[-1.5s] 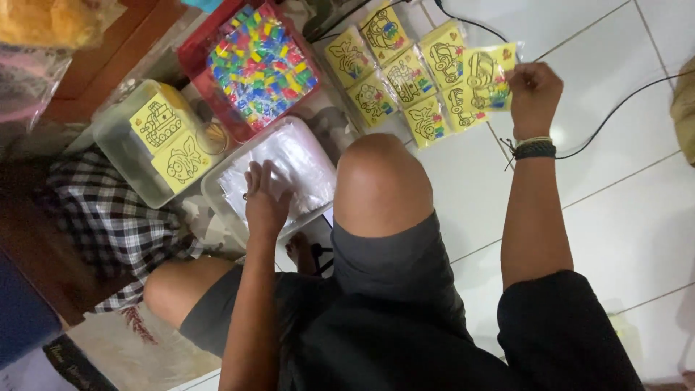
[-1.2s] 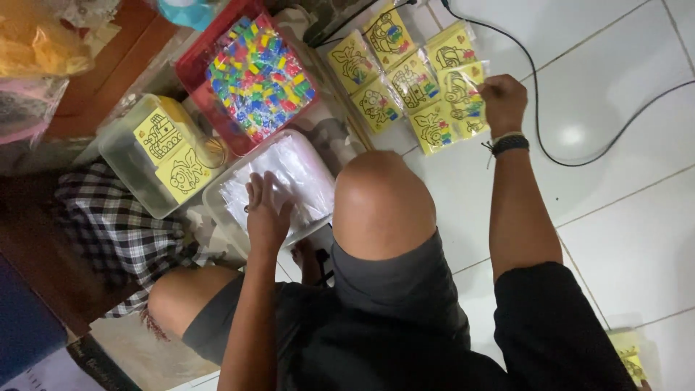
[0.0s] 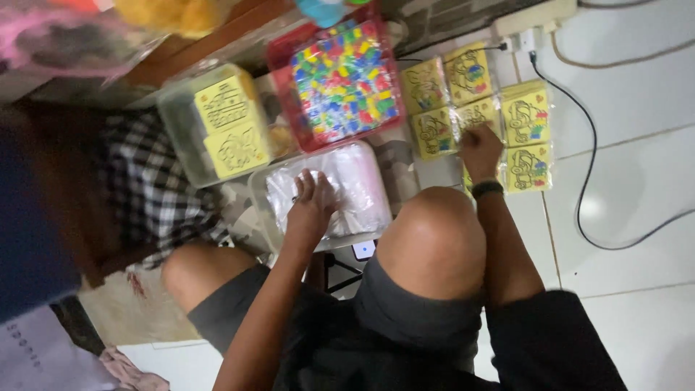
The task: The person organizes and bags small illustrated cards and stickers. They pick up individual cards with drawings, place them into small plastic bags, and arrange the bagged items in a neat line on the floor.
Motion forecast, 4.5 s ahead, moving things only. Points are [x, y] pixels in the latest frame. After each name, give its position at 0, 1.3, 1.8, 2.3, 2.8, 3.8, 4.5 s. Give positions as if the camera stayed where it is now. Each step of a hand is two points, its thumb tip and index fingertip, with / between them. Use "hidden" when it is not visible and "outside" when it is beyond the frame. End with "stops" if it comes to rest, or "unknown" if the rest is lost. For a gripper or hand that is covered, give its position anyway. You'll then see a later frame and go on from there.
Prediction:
small clear plastic bag: [331, 190] [260, 232] [266, 257] [263, 259] [258, 266] [262, 252] [267, 253]
left hand: [335, 206]/[320, 174] [268, 245]/[240, 221] [258, 271]/[258, 243] [257, 256]/[256, 243] [256, 264]/[259, 242] [264, 271]/[273, 250] [266, 266]/[264, 243]
right hand: [463, 134]/[466, 133] [277, 218]/[272, 218] [267, 238]/[269, 235] [250, 257]/[246, 235] [257, 292]/[248, 268] [250, 242]/[253, 239] [265, 261]/[267, 258]

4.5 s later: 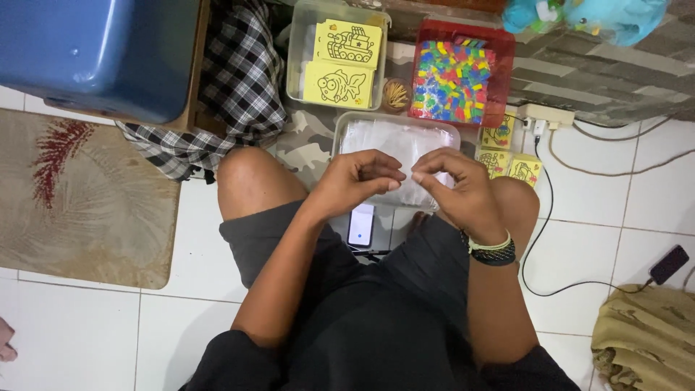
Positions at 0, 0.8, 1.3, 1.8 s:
small clear plastic bag: [409, 174] [354, 156] [339, 156] [336, 151]
left hand: [394, 186]/[399, 166] [328, 166]/[334, 154] [321, 173]/[326, 168] [323, 173]/[326, 172]
right hand: [411, 178]/[416, 176] [353, 81]/[350, 65] [346, 106]/[349, 79] [345, 101]/[323, 76]

